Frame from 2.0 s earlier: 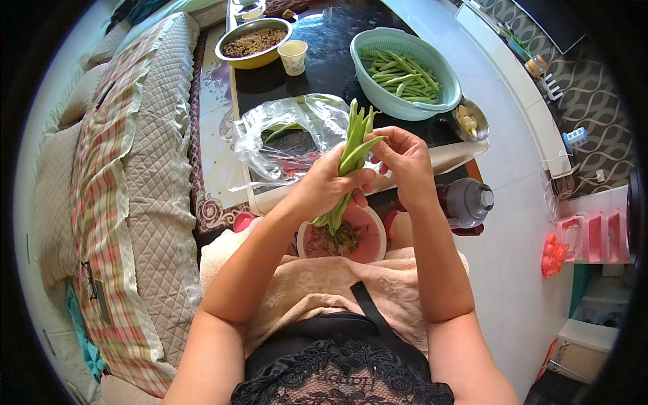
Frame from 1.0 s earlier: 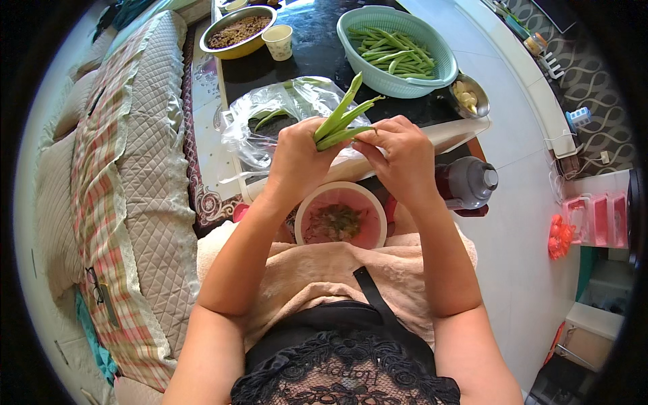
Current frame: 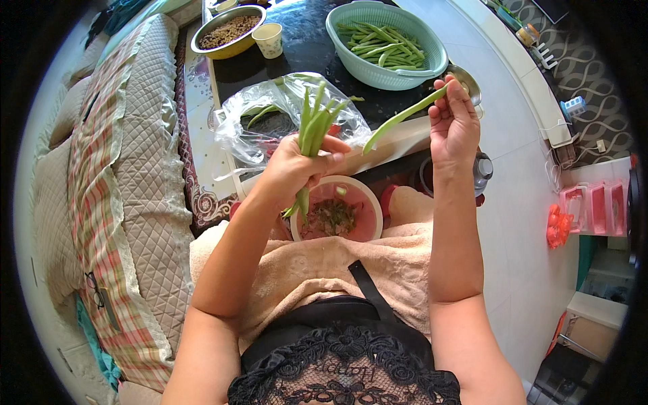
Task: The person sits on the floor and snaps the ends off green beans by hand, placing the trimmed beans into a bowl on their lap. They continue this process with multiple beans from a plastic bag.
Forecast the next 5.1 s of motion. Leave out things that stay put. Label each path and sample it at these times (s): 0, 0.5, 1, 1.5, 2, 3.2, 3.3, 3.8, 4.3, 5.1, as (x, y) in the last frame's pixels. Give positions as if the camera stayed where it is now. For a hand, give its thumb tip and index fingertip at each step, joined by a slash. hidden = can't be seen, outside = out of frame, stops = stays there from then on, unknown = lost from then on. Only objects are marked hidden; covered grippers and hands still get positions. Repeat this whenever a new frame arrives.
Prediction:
bunch of green beans: (311, 137) (304, 133) (296, 127) (303, 125) (299, 124) (320, 142) (322, 142) (298, 122) (307, 127) (322, 152)
handful of green beans: (403, 115) (386, 111) (368, 123) (341, 137) (336, 141) (384, 149) (378, 149) (365, 150) (388, 156) (465, 134)
left hand: (341, 157)/(344, 152) (336, 136)/(338, 140) (333, 137)/(332, 134) (332, 140)/(334, 141) (328, 137)/(331, 141) (344, 147)/(351, 162) (341, 143)/(351, 161) (328, 133)/(330, 131) (332, 136)/(328, 139) (337, 178)/(334, 179)
right hand: (454, 84)/(449, 79) (439, 87)/(438, 81) (370, 121)/(373, 96) (354, 143)/(346, 132) (342, 147)/(342, 138) (349, 127)/(347, 119) (348, 125)/(343, 119) (345, 145)/(343, 138) (350, 149)/(347, 145) (499, 99)/(491, 91)

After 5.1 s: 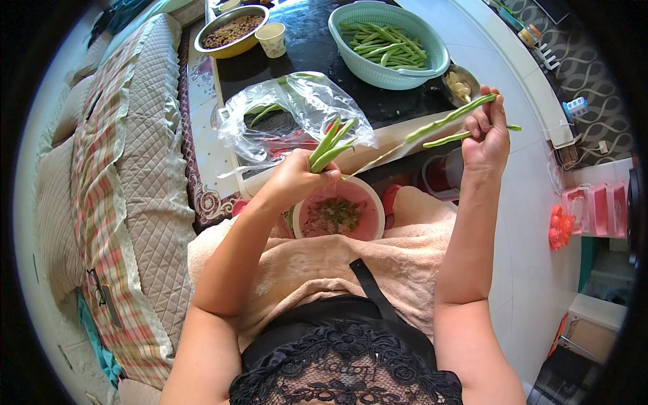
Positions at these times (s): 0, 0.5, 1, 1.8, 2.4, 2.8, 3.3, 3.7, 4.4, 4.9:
bunch of green beans: (326, 150) (332, 170) (324, 133) (311, 124) (316, 124) (314, 122) (327, 139) (327, 140) (305, 135) (301, 135)
handful of green beans: (468, 134) (477, 132) (432, 137) (401, 149) (396, 152) (396, 152) (425, 132) (441, 133) (391, 146) (437, 139)
left hand: (340, 175)/(337, 177) (334, 194)/(333, 183) (357, 150)/(359, 145) (341, 141)/(343, 139) (338, 146)/(340, 146) (334, 142)/(337, 143) (351, 164)/(352, 165) (352, 167)/(357, 163) (326, 125)/(342, 137) (329, 146)/(333, 150)
right hand: (501, 98)/(493, 90) (519, 106)/(510, 98) (459, 91)/(448, 85) (363, 147)/(351, 134) (357, 152)/(353, 141) (352, 147)/(347, 134) (439, 87)/(427, 81) (462, 84)/(442, 83) (368, 109)/(367, 113) (438, 86)/(432, 90)

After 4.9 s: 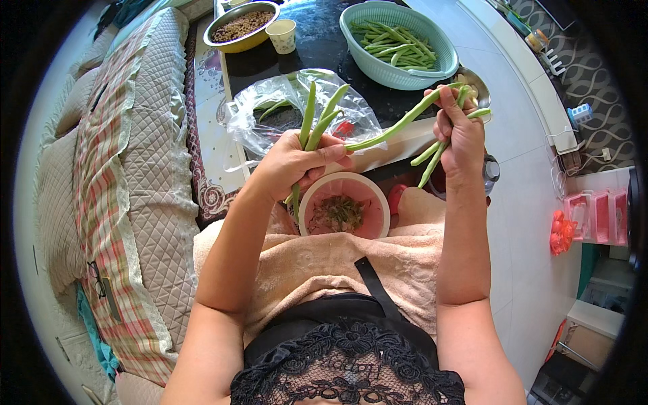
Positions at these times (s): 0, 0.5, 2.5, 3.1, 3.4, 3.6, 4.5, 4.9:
bunch of green beans: (311, 132) (312, 123) (330, 133) (347, 126) (339, 132) (340, 146) (331, 121) (331, 121)
handful of green beans: (446, 140) (383, 155) (473, 134) (448, 131) (477, 134) (492, 136) (441, 114) (393, 143)
left hand: (339, 143)/(343, 148) (338, 134)/(344, 145) (356, 154)/(359, 150) (369, 145)/(366, 144) (357, 147)/(353, 150) (351, 162)/(348, 164) (346, 132)/(341, 130) (350, 129)/(349, 124)
right hand: (448, 88)/(442, 91) (367, 149)/(358, 125) (486, 86)/(483, 86) (444, 81)/(441, 80) (485, 85)/(483, 86) (509, 92)/(506, 95) (415, 108)/(420, 90) (367, 134)/(362, 120)

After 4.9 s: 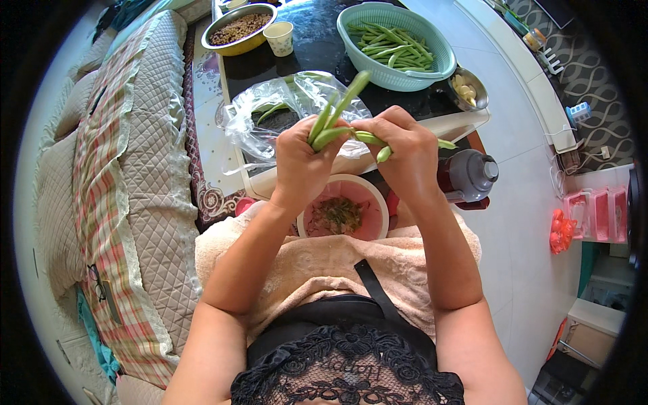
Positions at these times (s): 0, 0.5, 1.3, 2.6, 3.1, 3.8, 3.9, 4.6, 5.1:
bunch of green beans: (327, 124) (318, 121) (339, 143) (345, 167) (331, 152) (325, 151) (296, 125) (317, 138) (313, 137)
handful of green beans: (390, 145) (388, 137) (403, 155) (487, 132) (414, 144) (414, 145) (414, 128) (393, 163) (382, 155)
left hand: (346, 132)/(345, 126) (345, 131)/(345, 126) (333, 150)/(343, 131) (349, 187)/(353, 176) (339, 128)/(370, 152) (338, 126)/(361, 145) (325, 119)/(339, 125) (337, 147)/(335, 146) (341, 147)/(342, 147)
right hand: (364, 136)/(358, 122) (361, 132)/(361, 121) (365, 151)/(365, 143) (527, 113)/(518, 105) (393, 102)/(385, 100) (388, 110)/(387, 108) (375, 126)/(376, 117) (355, 157)/(360, 143) (360, 156)/(358, 143)

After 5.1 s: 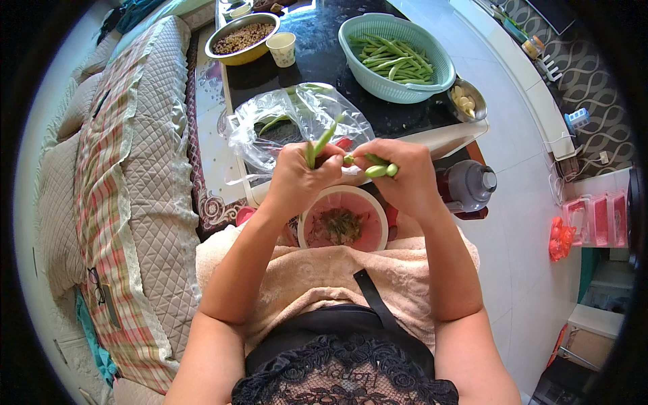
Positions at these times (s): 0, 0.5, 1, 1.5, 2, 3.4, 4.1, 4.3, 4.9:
bunch of green beans: (316, 150) (339, 172) (337, 157) (341, 157) (335, 159) (320, 153) (329, 169) stops
handful of green beans: (383, 168) (435, 158) (444, 158) (445, 160) (400, 171) (382, 166) (462, 147) (434, 162) (393, 163)
left hand: (342, 160)/(344, 159) (345, 188)/(344, 192) (358, 172)/(361, 157) (358, 165)/(357, 157) (342, 153)/(343, 143) (343, 157)/(347, 147) (354, 190)/(359, 166) (364, 184)/(367, 151) (349, 163)/(362, 163)
right hand: (361, 169)/(359, 156) (437, 109)/(424, 108) (478, 110)/(461, 100) (475, 110)/(466, 100) (364, 160)/(362, 146) (356, 161)/(356, 149) (510, 113)/(494, 109) (445, 108)/(433, 104) (360, 144)/(361, 143)

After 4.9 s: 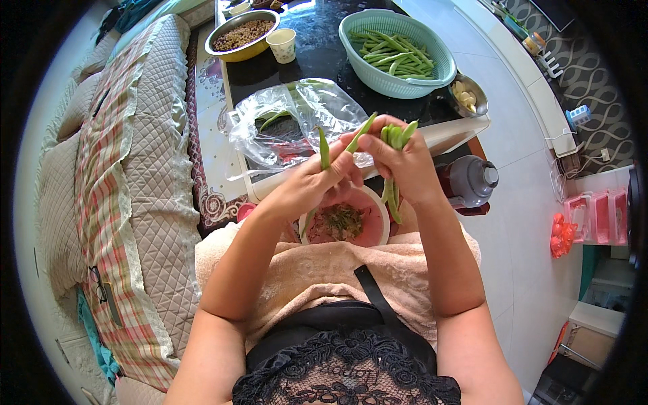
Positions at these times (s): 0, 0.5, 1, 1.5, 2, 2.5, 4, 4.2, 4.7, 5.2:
bunch of green beans: (329, 160) (336, 172) (328, 167) (339, 170) (325, 151) (311, 155) hidden hidden hidden hidden
handful of green beans: (395, 157) (374, 168) (374, 165) (446, 145) (436, 151) (384, 155) (366, 162) (370, 165) (454, 146) (443, 150)
left hand: (350, 157)/(363, 157) (338, 154)/(340, 144) (340, 153)/(344, 141) (356, 186)/(359, 181) (360, 159)/(361, 161) (346, 146)/(347, 139) (339, 148)/(339, 142) (338, 142)/(343, 139) (332, 152)/(336, 155) (363, 189)/(367, 179)
right hand: (362, 138)/(362, 138) (354, 163)/(356, 150) (353, 156)/(356, 144) (467, 99)/(459, 97) (429, 104)/(431, 99) (363, 147)/(363, 135) (350, 160)/(352, 150) (354, 156)/(355, 149) (471, 101)/(465, 100) (459, 102)/(452, 103)

